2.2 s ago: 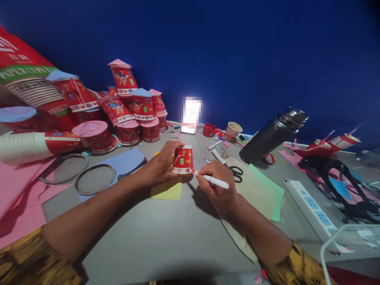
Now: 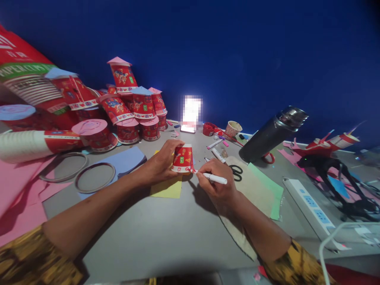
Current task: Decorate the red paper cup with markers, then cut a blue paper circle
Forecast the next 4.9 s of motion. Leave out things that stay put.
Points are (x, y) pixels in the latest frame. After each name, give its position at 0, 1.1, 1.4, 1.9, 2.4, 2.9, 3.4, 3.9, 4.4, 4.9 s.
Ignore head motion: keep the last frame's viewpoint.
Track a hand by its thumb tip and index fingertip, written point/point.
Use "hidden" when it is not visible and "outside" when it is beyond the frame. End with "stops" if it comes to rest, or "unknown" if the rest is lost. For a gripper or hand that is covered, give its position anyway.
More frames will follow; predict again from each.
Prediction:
red paper cup: (183, 158) (183, 158) (183, 158) (182, 157) (179, 154) (175, 147) (174, 148) (178, 153) (180, 151) (175, 150)
white marker with red tip: (211, 177) (212, 174) (217, 173) (215, 166) (207, 161) (200, 161) (212, 155) hidden hidden hidden
left hand: (187, 173)/(186, 146) (184, 170)/(187, 145) (184, 170)/(187, 146) (184, 170)/(186, 143) (181, 165)/(182, 140) (174, 155)/(173, 132) (174, 156)/(173, 132) (180, 163)/(177, 137) (182, 165)/(175, 138) (176, 154)/(172, 136)
right hand: (199, 172)/(199, 178) (200, 169)/(200, 176) (205, 167)/(204, 174) (206, 162)/(202, 159) (203, 162)/(198, 154) (201, 168)/(192, 154) (213, 156)/(204, 147) (226, 150)/(218, 140) (221, 151)/(215, 147) (228, 146)/(224, 144)

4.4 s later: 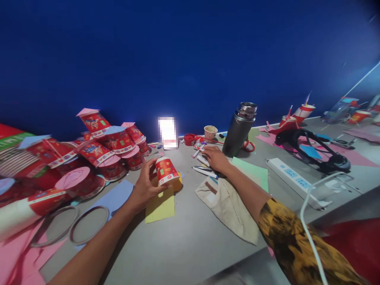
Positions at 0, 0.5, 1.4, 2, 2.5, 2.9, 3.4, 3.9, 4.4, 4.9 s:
white marker with blue end: (204, 172) (204, 172) (204, 172) (204, 172) (201, 171) (195, 168) (189, 174) (186, 187) stops
left hand: (171, 183)/(158, 160) (161, 175)/(156, 160) (164, 176)/(155, 158) (164, 178)/(155, 158) (165, 178)/(155, 158) (167, 182)/(160, 160) (165, 189)/(160, 165) (168, 189)/(162, 166) (165, 188)/(163, 166) (165, 189)/(163, 166)
right hand: (207, 156)/(200, 154) (210, 150)/(206, 150) (209, 153)/(207, 153) (211, 152)/(210, 153) (205, 175)/(207, 175) (192, 165)/(185, 160) (184, 175)/(182, 175) (182, 187)/(180, 189) stops

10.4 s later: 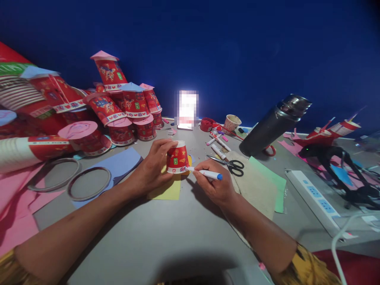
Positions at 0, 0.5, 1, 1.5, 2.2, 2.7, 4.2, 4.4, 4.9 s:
right hand: (194, 171)/(193, 174) (194, 172)/(192, 174) (199, 169)/(195, 167) (194, 178)/(191, 179) stops

